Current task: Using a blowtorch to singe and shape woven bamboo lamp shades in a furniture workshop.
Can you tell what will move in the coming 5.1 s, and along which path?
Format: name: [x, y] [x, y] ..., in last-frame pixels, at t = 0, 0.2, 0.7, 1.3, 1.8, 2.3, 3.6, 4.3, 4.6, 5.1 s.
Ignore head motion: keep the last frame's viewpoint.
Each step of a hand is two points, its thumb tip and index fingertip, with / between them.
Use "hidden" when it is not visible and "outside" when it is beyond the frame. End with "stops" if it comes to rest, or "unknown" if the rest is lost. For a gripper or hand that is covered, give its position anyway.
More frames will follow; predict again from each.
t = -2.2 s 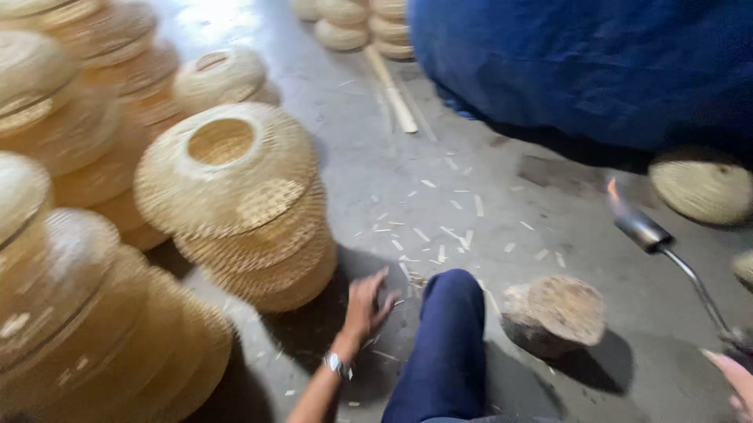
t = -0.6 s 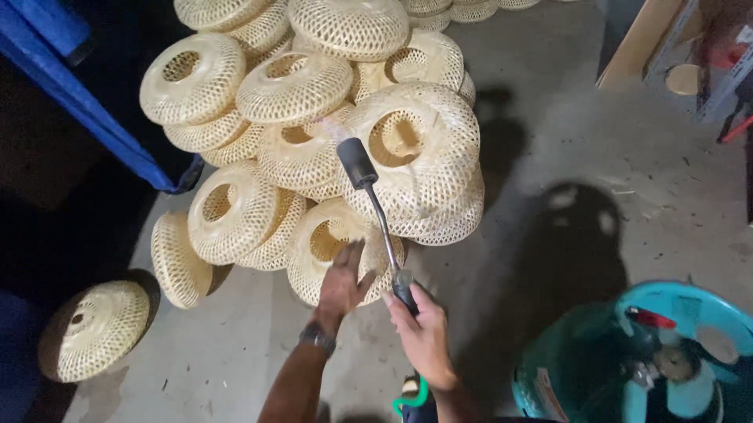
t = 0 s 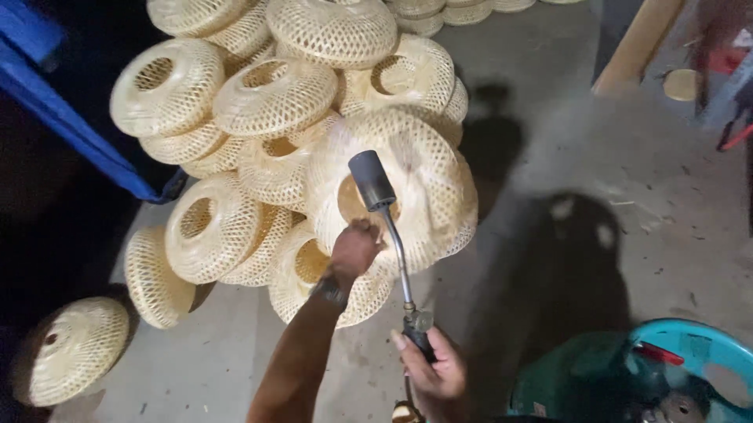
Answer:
gas blowtorch with green hose: [398, 249] [408, 245] [432, 243] [441, 228] [445, 228] [407, 271] outside outside outside outside
round woven bamboo lamp shade: [384, 188] [374, 252] [395, 313] [393, 283] [396, 280] [387, 336] outside outside outside outside
left hand: [384, 252]/[371, 235] [368, 290]/[350, 260] [398, 345]/[382, 322] [401, 327]/[411, 306] [394, 330]/[403, 310] [385, 365]/[380, 364] outside outside outside outside
right hand: [400, 341]/[403, 341] [410, 341]/[410, 334] [419, 338]/[420, 332] [434, 328]/[437, 313] [446, 329]/[447, 307] [422, 346]/[428, 334] outside outside outside outside

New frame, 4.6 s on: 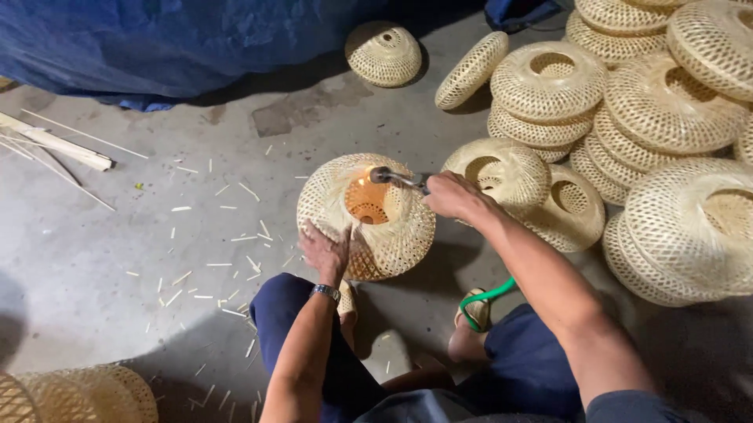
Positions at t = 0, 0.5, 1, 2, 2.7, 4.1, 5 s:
gas blowtorch with green hose: [406, 181] [383, 172] [420, 176] [415, 196] [426, 190] [400, 184] [374, 163]
round woven bamboo lamp shade: [366, 216] [367, 214] [356, 222] [352, 215] [351, 212] [350, 201] [346, 208]
left hand: [351, 228]/[306, 220] [371, 241]/[348, 212] [375, 252]/[362, 226] [370, 241]/[363, 220] [367, 253]/[363, 224] [370, 245]/[357, 212] [375, 244]/[357, 216]
right hand: [425, 202]/[439, 201] [403, 196]/[415, 195] [431, 196]/[446, 197] [431, 219]/[449, 218] [439, 219]/[455, 217] [413, 211]/[426, 213] [390, 181]/[405, 187]

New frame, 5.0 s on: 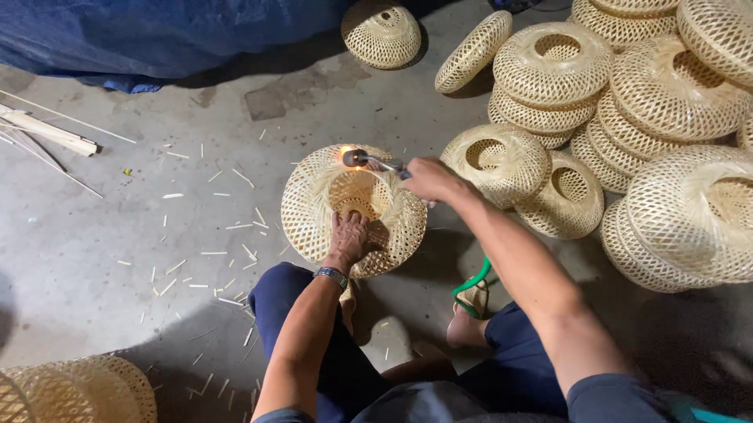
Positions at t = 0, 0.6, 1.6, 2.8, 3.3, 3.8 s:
gas blowtorch with green hose: [386, 166] [391, 181] [429, 176] [441, 218] [374, 201] [372, 198]
left hand: [384, 247]/[365, 218] [381, 248]/[365, 217] [380, 246]/[357, 211] [361, 215]/[338, 188] [334, 216]/[306, 200] [364, 237]/[352, 211]
right hand: [402, 184]/[417, 191] [412, 202]/[425, 210] [439, 202]/[454, 208] [461, 250]/[477, 257] [385, 226]/[392, 233] [371, 221]/[378, 230]

